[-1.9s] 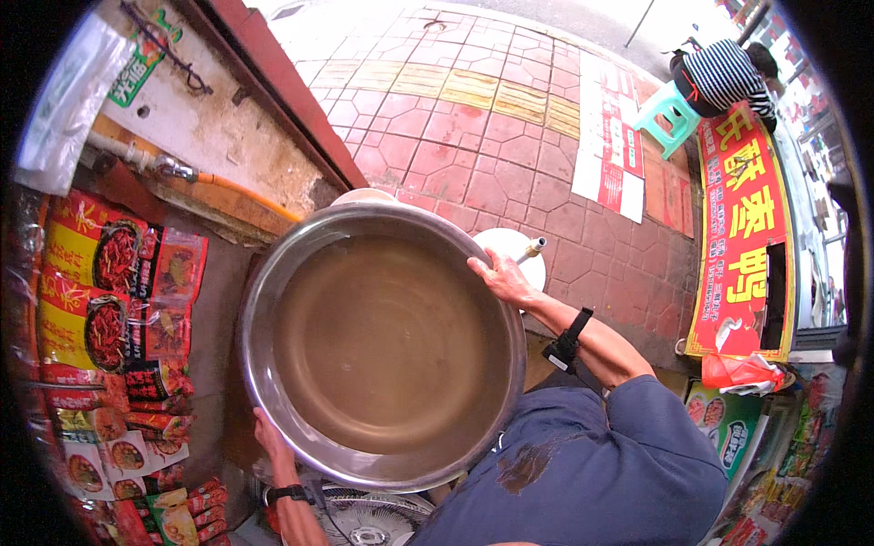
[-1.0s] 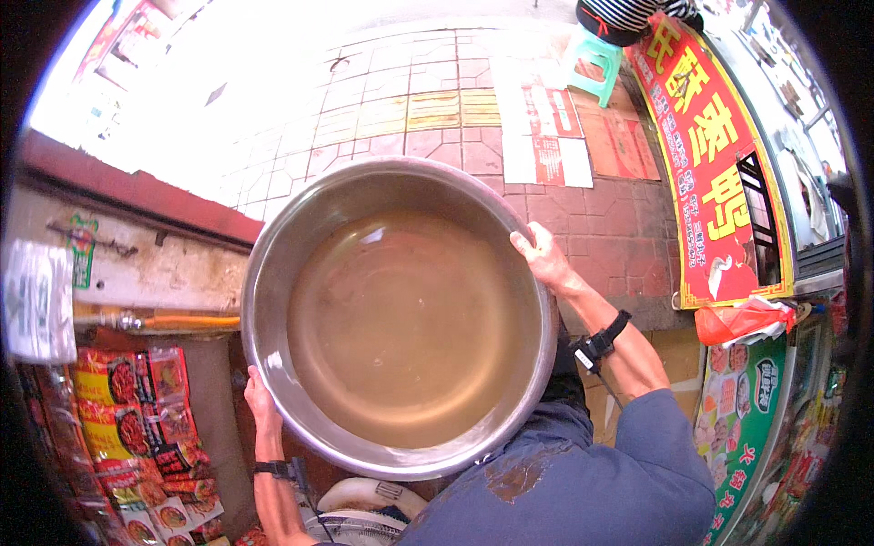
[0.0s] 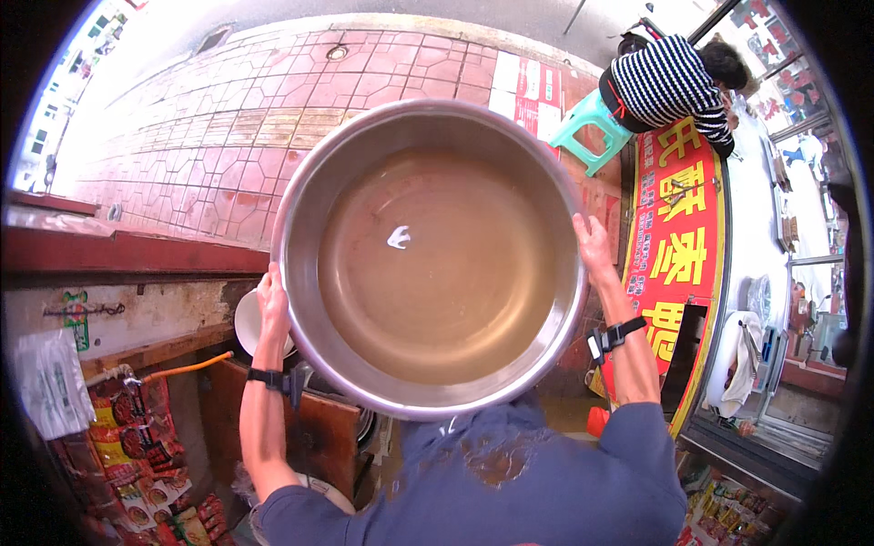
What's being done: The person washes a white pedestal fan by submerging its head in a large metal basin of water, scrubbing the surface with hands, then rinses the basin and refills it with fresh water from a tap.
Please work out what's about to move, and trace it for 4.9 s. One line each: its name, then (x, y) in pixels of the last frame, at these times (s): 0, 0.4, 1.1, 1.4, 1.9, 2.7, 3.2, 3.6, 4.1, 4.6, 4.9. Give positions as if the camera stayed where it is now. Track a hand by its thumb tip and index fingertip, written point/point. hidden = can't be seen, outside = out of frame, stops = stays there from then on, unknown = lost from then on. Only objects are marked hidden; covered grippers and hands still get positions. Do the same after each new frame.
large stainless steel basin: (429, 259) (395, 183) (289, 119) (259, 93) (236, 47) (218, 15) (205, 17) (193, 21) (193, 27) stops
left hand: (272, 265)/(288, 273) (259, 226)/(275, 239) (198, 231)/(214, 230) (176, 187)/(190, 188) (163, 115)/(172, 117) (167, 54)/(172, 57) (166, 43)/(167, 47) (160, 47)/(160, 50) (167, 51)/(167, 55) stops
right hand: (576, 216)/(572, 221) (541, 120)/(538, 129) (348, 33)/(353, 44) (318, 21)/(326, 31) outside/(298, 2) outside outside outside outside stops

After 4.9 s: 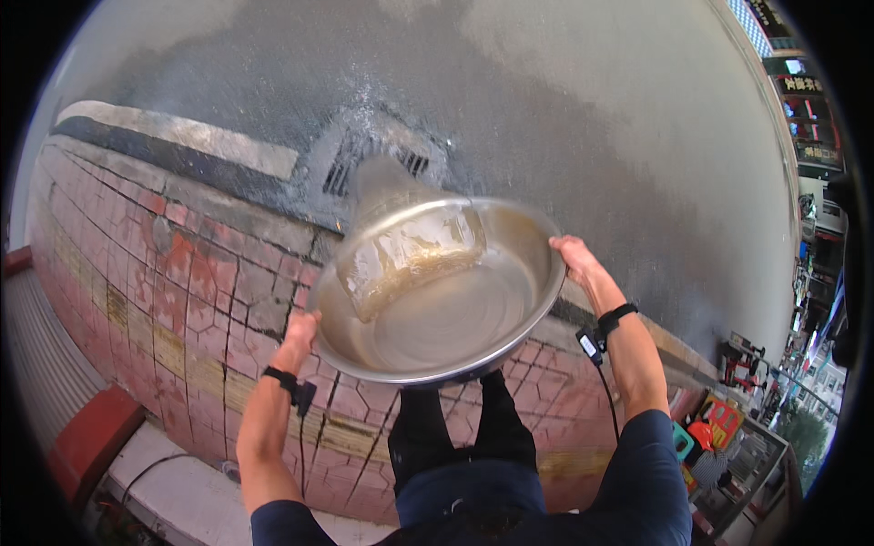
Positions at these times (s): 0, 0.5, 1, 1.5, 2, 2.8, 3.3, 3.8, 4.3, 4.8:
large stainless steel basin: (437, 298) (430, 255) (485, 245) (520, 273) (541, 309) (550, 317) (606, 372) (658, 445) (642, 471) (637, 462)
left hand: (318, 313)/(319, 312) (313, 292)/(309, 281) (365, 294)/(356, 283) (393, 311)/(385, 298) (403, 324)/(389, 302) (394, 334)/(378, 309) (465, 343)/(455, 317) (595, 407)/(590, 399) (613, 418)/(610, 414) (642, 412)/(640, 410)
right hand: (550, 242)/(551, 243) (539, 160)/(541, 167) (591, 141)/(592, 148) (630, 171)/(632, 178) (661, 248)/(659, 245) (683, 286)/(683, 272) (701, 380)/(698, 368) (672, 496)/(676, 491) (629, 527)/(623, 528) (607, 511)/(600, 513)

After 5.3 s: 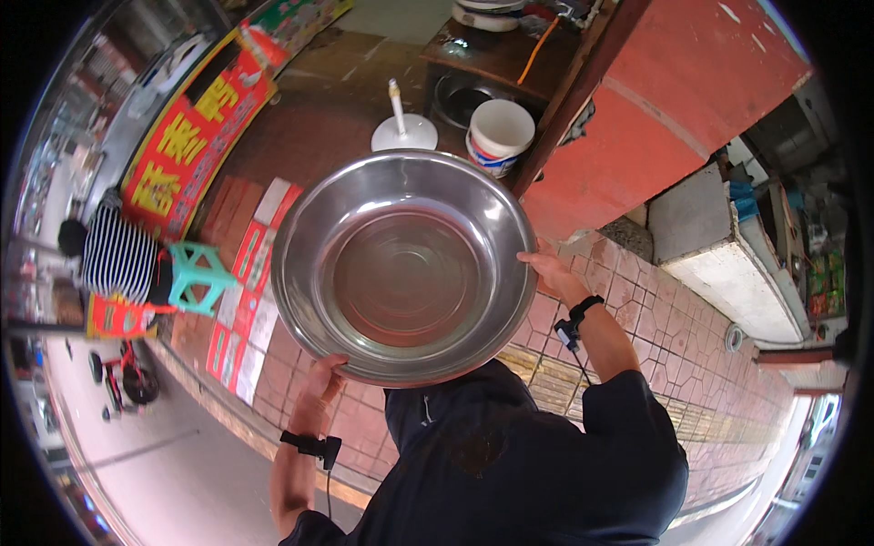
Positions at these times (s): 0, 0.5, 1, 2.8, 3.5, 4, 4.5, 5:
large stainless steel basin: (404, 269) (422, 135) (447, 92) (463, 80) (463, 83) (463, 77) (429, 87) (344, 102)
orange rubber hose: (538, 48) (538, 48) (531, 48) (531, 65) stops
chrome tap handle: hidden (563, 15) (563, 15) (560, 29) (570, 43) (564, 35) stops
left hand: (343, 354)/(346, 346) (367, 155)/(366, 154) (394, 103)/(393, 105) (410, 89)/(411, 92) (410, 96)/(412, 100) (411, 88)/(413, 92) (379, 70)/(381, 72) (305, 171)/(303, 171)
right hand: (519, 254)/(525, 236) (502, 166)/(511, 159) (535, 55)/(541, 68) (567, 37)/(570, 38) (585, 46)/(580, 44) (551, 54)/(566, 38) (513, 126)/(517, 143) (443, 85)/(448, 93)

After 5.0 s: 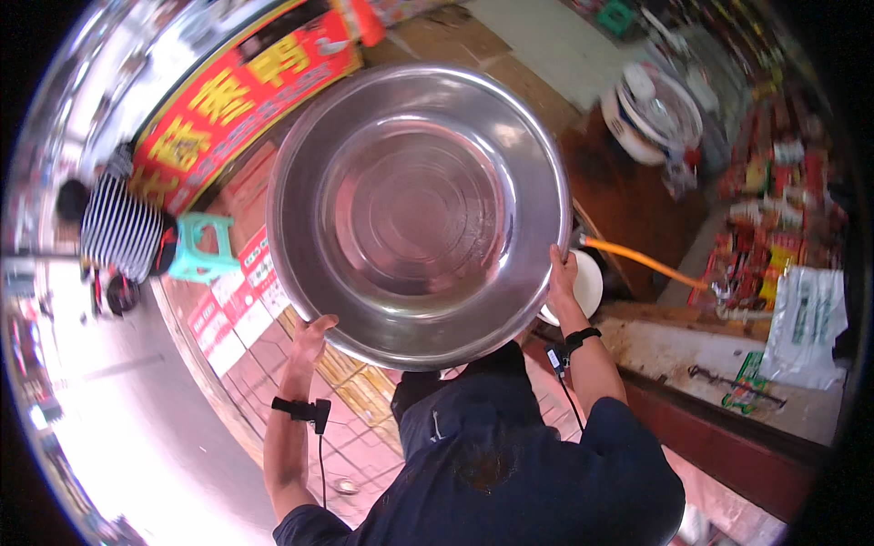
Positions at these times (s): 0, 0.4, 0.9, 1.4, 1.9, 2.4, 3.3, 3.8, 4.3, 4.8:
large stainless steel basin: (419, 217) (323, 327) (252, 433) (283, 533) outside outside outside outside outside outside
left hand: (333, 320)/(332, 309) (325, 425)/(324, 416) (331, 490)/(327, 487) outside outside outside outside outside outside outside
right hand: (553, 245)/(553, 248) (409, 229)/(420, 224) (234, 334)/(240, 324) (244, 446)/(251, 439) (270, 545)/(266, 540) outside outside outside outside outside

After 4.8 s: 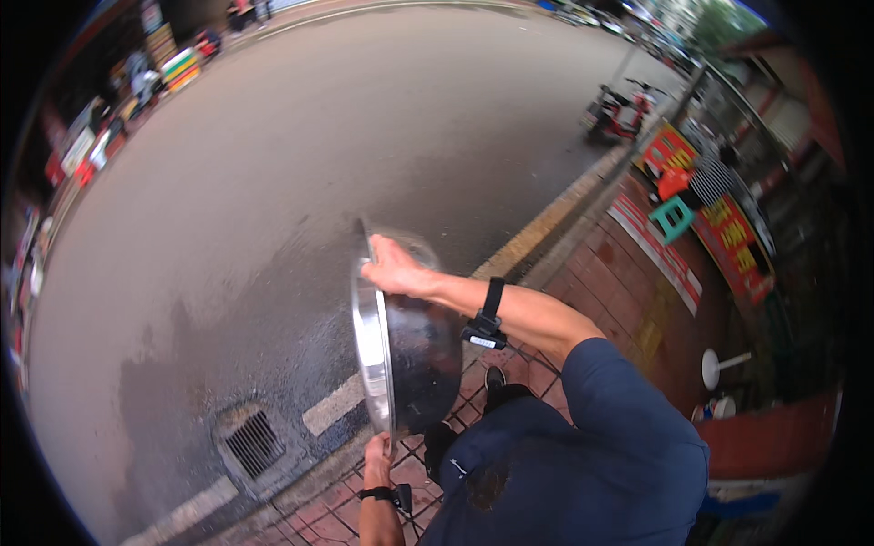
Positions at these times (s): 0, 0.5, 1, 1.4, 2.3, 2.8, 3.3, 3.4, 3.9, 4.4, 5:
large stainless steel basin: (407, 334) (548, 240) (640, 254) (706, 295) (734, 329) (749, 354) (760, 369) (761, 371) (763, 375) (763, 379) (763, 385)
left hand: (383, 431)/(386, 429) (425, 338)/(413, 328) (520, 292)/(516, 290) (639, 269)/(636, 277) (725, 300)/(724, 303) (746, 331)/(743, 332) (758, 345)/(754, 346) (758, 347)/(755, 347) (761, 352)/(757, 354) (759, 357)/(755, 359) (757, 365)/(752, 366)
right hand: (375, 265)/(377, 256) (605, 235)/(601, 214) (671, 230)/(673, 224) (740, 317)/(744, 316) (723, 372)/(720, 375) (732, 377)/(727, 379) (741, 390)/(736, 395) (741, 392)/(737, 396) (746, 396)/(742, 401) (748, 394)/(743, 393) (749, 384)/(747, 381)

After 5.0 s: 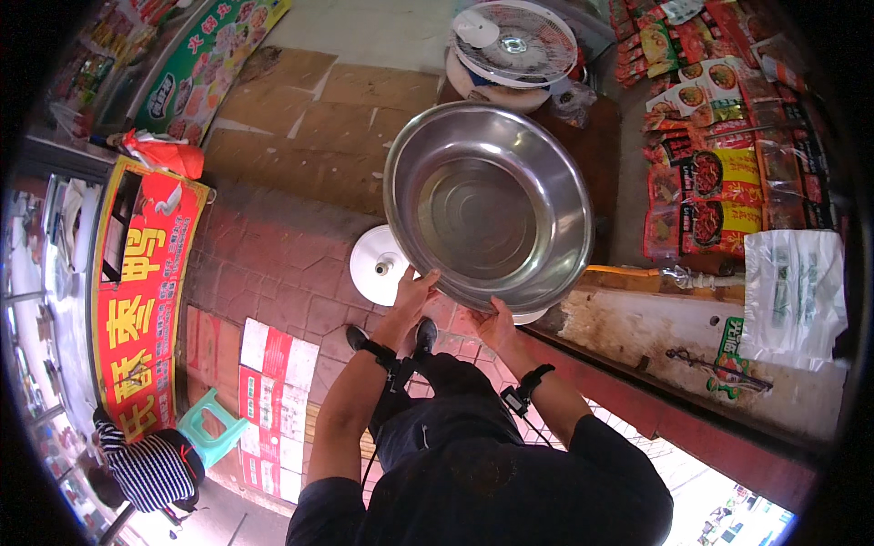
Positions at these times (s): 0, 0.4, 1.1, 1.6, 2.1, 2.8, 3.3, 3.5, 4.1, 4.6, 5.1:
large stainless steel basin: (486, 210) (493, 197) (505, 187) stops
left hand: (435, 271)/(429, 263) (359, 345)/(353, 339) (325, 388)/(321, 381) (286, 376)/(288, 372) (234, 292)/(235, 293) (221, 170)/(223, 174) (251, 120)/(253, 122) (272, 107)/(274, 109) (293, 98)/(296, 99) (296, 93)/(300, 95) (301, 81)/(304, 83)
right hand: (493, 295)/(480, 296) (500, 280)/(490, 280) (443, 303)/(442, 297) (360, 318)/(362, 305) (330, 253)/(336, 237) (315, 206)/(326, 203) (334, 170)/(339, 173) (345, 171)/(348, 173) (338, 180)/(346, 183) (339, 175)/(347, 180) (347, 157)/(355, 164)

